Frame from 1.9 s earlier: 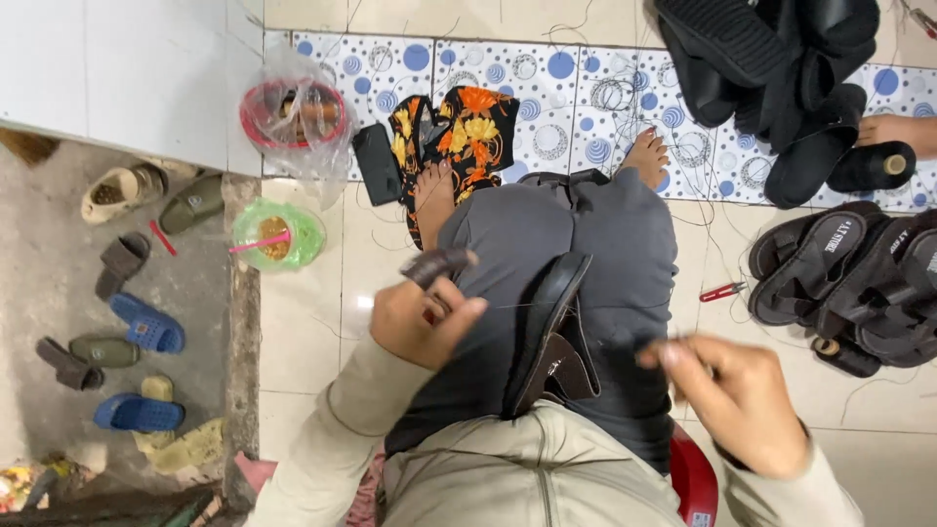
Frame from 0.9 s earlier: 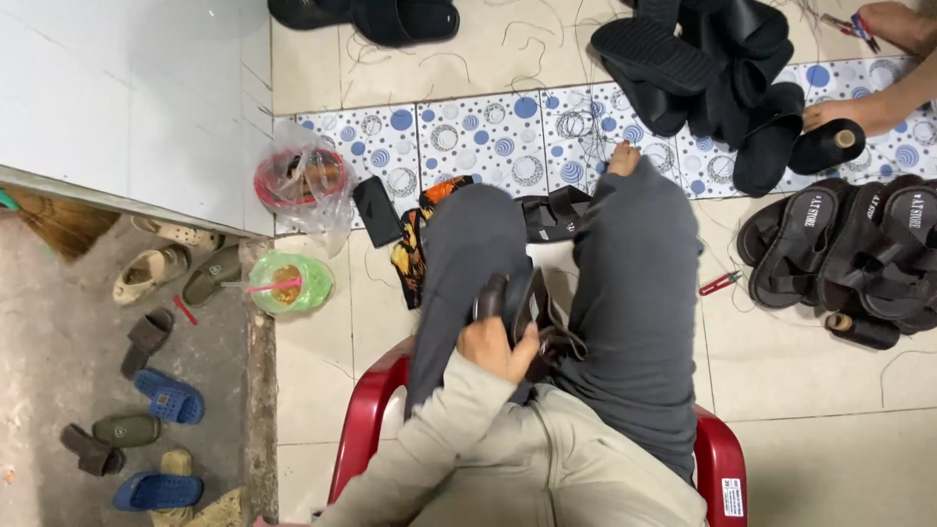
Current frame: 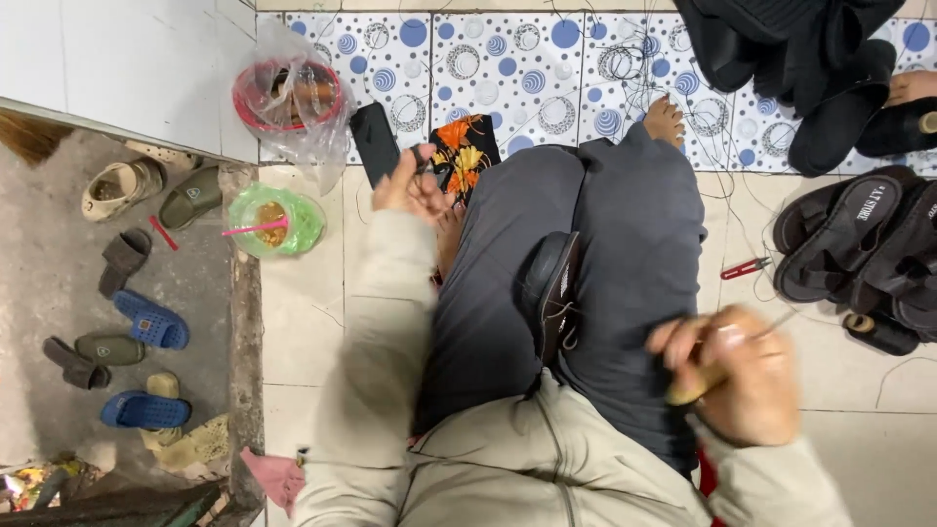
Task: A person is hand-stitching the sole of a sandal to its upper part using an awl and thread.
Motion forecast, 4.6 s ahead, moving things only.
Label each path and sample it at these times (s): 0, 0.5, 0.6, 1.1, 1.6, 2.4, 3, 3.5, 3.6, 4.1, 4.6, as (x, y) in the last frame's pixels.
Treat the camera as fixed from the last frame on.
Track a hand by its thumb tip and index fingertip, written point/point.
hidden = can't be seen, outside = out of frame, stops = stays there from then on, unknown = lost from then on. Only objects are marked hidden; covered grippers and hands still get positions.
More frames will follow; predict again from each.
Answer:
stitching awl with wooden handle: (717, 366) (638, 337) (682, 339) (657, 322) (596, 311) (598, 321) (594, 318) (684, 390) (697, 365) (709, 359) (766, 383)
dark stitching thread: (565, 315) (575, 312) (576, 312) (574, 305) (558, 302) (502, 309) (522, 304) (605, 334) (597, 328) (593, 329) (581, 308)
left hand: (406, 153)/(430, 151) (560, 321)/(520, 302) (558, 314)/(510, 307) (560, 309)/(508, 309) (560, 312)/(512, 317) (514, 309)/(488, 318) (529, 319)/(515, 295) (528, 320)/(531, 290) (487, 316)/(476, 276) (521, 366)/(495, 357) (412, 133)/(438, 136)
right hand: (724, 327)/(711, 366) (613, 346)/(615, 329) (651, 337)/(671, 342) (641, 333)/(630, 294) (599, 325)/(574, 287) (585, 337)/(584, 315) (598, 330)/(581, 288) (643, 391)/(667, 396) (648, 359)/(666, 363) (653, 391)/(664, 386) (720, 382)/(725, 388)

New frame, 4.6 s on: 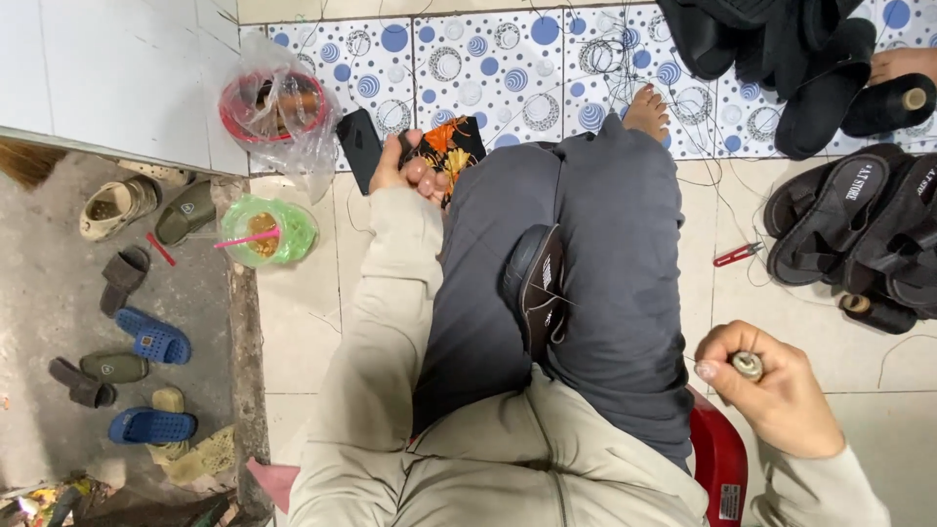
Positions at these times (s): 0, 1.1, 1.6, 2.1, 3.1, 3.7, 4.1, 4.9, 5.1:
dark brown sandal with black sole: (537, 290) (536, 279) (531, 288) (522, 285) (528, 281) (526, 334) (516, 309) (516, 309) (515, 290)
stitching awl with wooden handle: (744, 365) (581, 295) (582, 302) (569, 301) (588, 343) (603, 362) (610, 371) (671, 320) (562, 332)
dark stitching thread: (559, 300) hidden (494, 292) (503, 267) hidden hidden (541, 362) (561, 349) hidden
left hand: (388, 137)/(415, 139) (561, 314)/(517, 258) (481, 297)/(449, 304) (499, 303)/(505, 255) (552, 321)/(510, 299) (531, 362)/(488, 299) (427, 351)/(427, 415) (439, 301)/(414, 257) (525, 319)/(484, 311)
right hand: (699, 366)/(705, 372) (593, 309)/(562, 252) (569, 310)/(567, 257) (561, 313)/(550, 265) (543, 336)/(542, 338) (874, 458)/(872, 435) (579, 377)/(573, 335) (665, 320)/(651, 278) (566, 339)/(532, 306)

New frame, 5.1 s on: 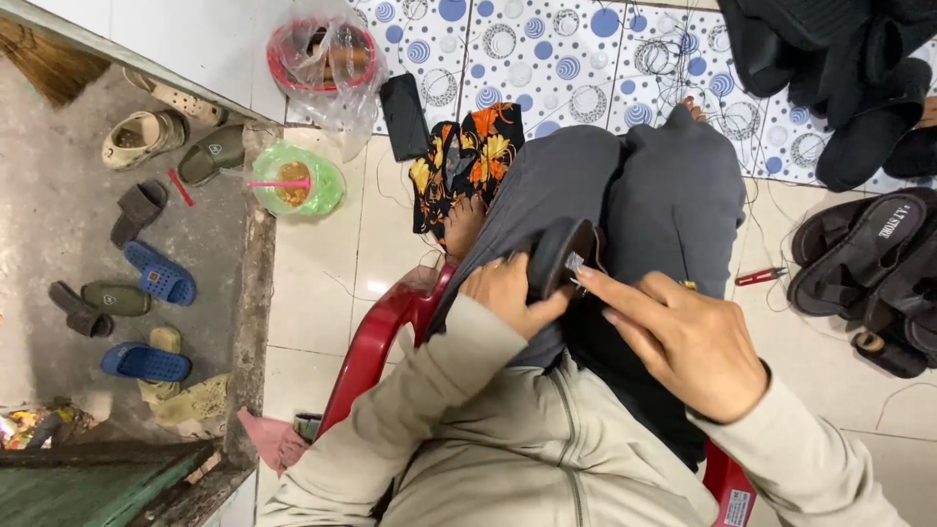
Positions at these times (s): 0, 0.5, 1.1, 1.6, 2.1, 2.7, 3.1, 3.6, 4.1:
dark brown sandal with black sole: (565, 259) (560, 249) (587, 264) (573, 266) (572, 262) (573, 262) (576, 266) (580, 296) (580, 294)
stitching awl with wooden handle: (615, 303) (582, 281) (613, 295) (600, 297) (600, 299) (711, 347) (695, 320) (630, 354) (650, 330)
dark stitching thread: hidden hidden hidden (538, 285) (557, 277) (624, 303) (616, 304) (601, 314) (587, 334)
left hand: (567, 292)/(523, 280) (562, 283)/(530, 272) (589, 302)/(549, 290) (520, 284)/(483, 294) (549, 295)/(531, 303) (568, 300)/(536, 260) (498, 280)/(442, 192) (573, 337)/(583, 274) (585, 338)/(573, 259)
right hand: (615, 312)/(589, 272) (592, 290)/(569, 253) (643, 314)/(597, 262) (611, 305)/(578, 269) (588, 306)/(584, 254) (715, 366)/(692, 344) (656, 321)/(669, 313) (581, 366)/(592, 363) (605, 337)/(604, 332)

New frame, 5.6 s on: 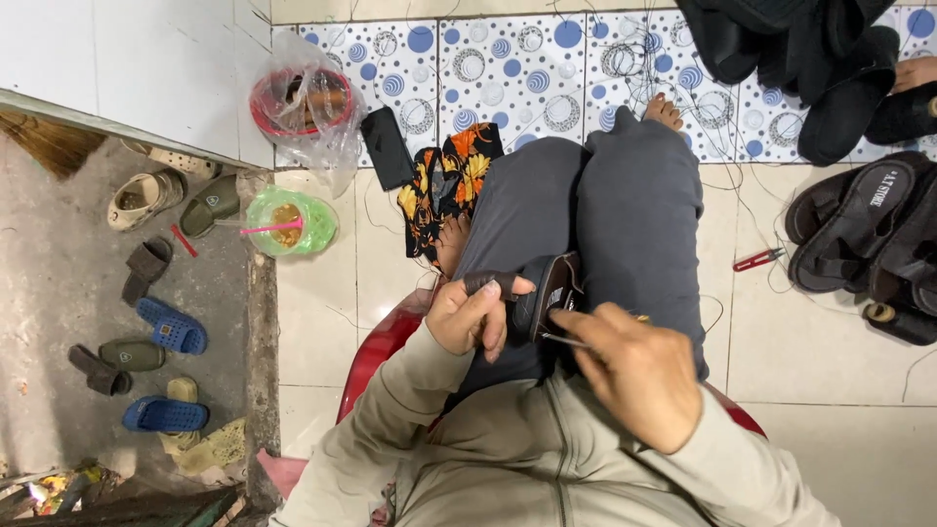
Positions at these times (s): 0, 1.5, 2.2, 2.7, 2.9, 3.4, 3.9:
dark brown sandal with black sole: (546, 296) (537, 273) (549, 292) (535, 288) (530, 289) (538, 290) (550, 295)
stitching awl with wooden handle: (580, 344) (558, 300) (579, 313) (564, 308) (554, 306) (647, 327) (618, 312)
dark stitching thread: (523, 325) hidden hidden (503, 302) (512, 301) (576, 312) (546, 308)
left hand: (493, 285)/(528, 284) (540, 303)/(499, 297) (557, 321)/(524, 317) (489, 384)/(497, 321) (483, 311)/(490, 322) (555, 329)/(516, 258) (539, 338)/(478, 307)
right hand: (581, 338)/(556, 313) (568, 306)/(540, 271) (590, 325)/(554, 279) (571, 309)/(552, 279) (573, 303)/(544, 278) (676, 355)/(607, 289) (583, 322)/(583, 297)

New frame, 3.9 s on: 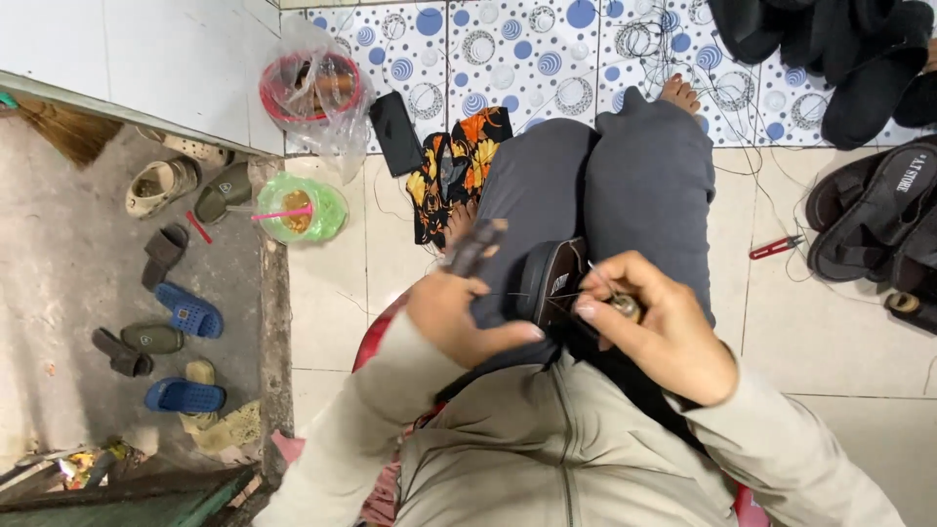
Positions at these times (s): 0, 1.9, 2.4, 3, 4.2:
stitching awl with wooden handle: (621, 302) hidden hidden hidden (581, 308)
left hand: (540, 327)/(480, 296) (550, 352)/(494, 285) (561, 320)/(524, 282) (556, 321)/(517, 268) (563, 323)/(532, 258)

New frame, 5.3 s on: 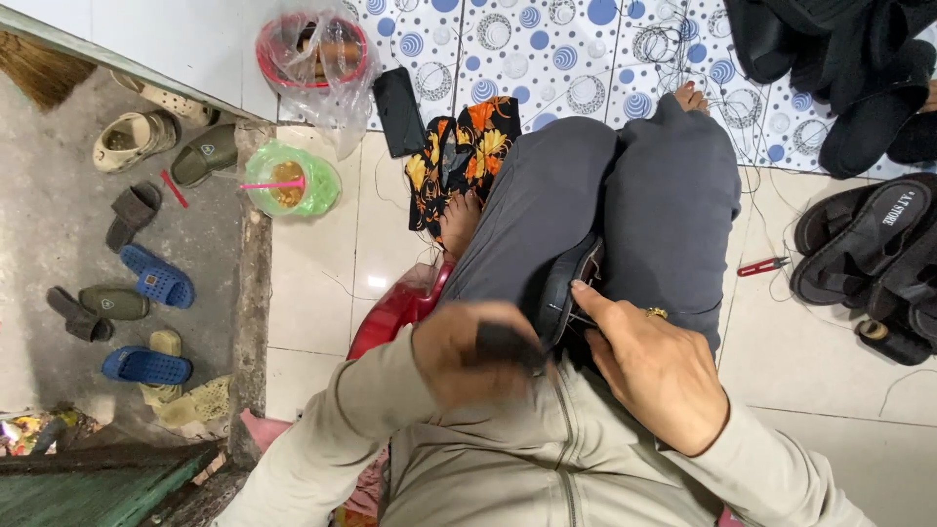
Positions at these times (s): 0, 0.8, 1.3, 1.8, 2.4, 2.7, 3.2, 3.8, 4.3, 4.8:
dark brown sandal with black sole: (568, 290) (582, 292) (607, 257) (574, 282) (566, 275) (566, 275) (581, 281) (575, 250) (578, 269) (576, 278)
stitching awl with wooden handle: (589, 322) (700, 394) (652, 355) (664, 349) (673, 356) (686, 371) (662, 323) (580, 311) (588, 335) (604, 347)
dark stitching thread: (545, 313) (620, 334) hidden hidden (597, 338) (585, 306) (599, 349) hidden hidden (535, 331)
left hand: (529, 375)/(539, 364) (549, 342)/(519, 354) (568, 335)/(586, 289) (570, 339)/(576, 291) (511, 255)/(540, 258) (433, 125)/(458, 124) (588, 357)/(550, 274) (553, 304)/(530, 229) (557, 336)/(546, 262) (506, 326)/(491, 311)
right hand: (600, 338)/(583, 289) (661, 401)/(674, 418) (612, 362)/(605, 334) (600, 352)/(621, 345) (635, 348)/(643, 339) (673, 347)/(693, 383) (660, 339)/(644, 291) (590, 315)/(563, 274) (627, 358)/(567, 297) (597, 357)/(595, 308)

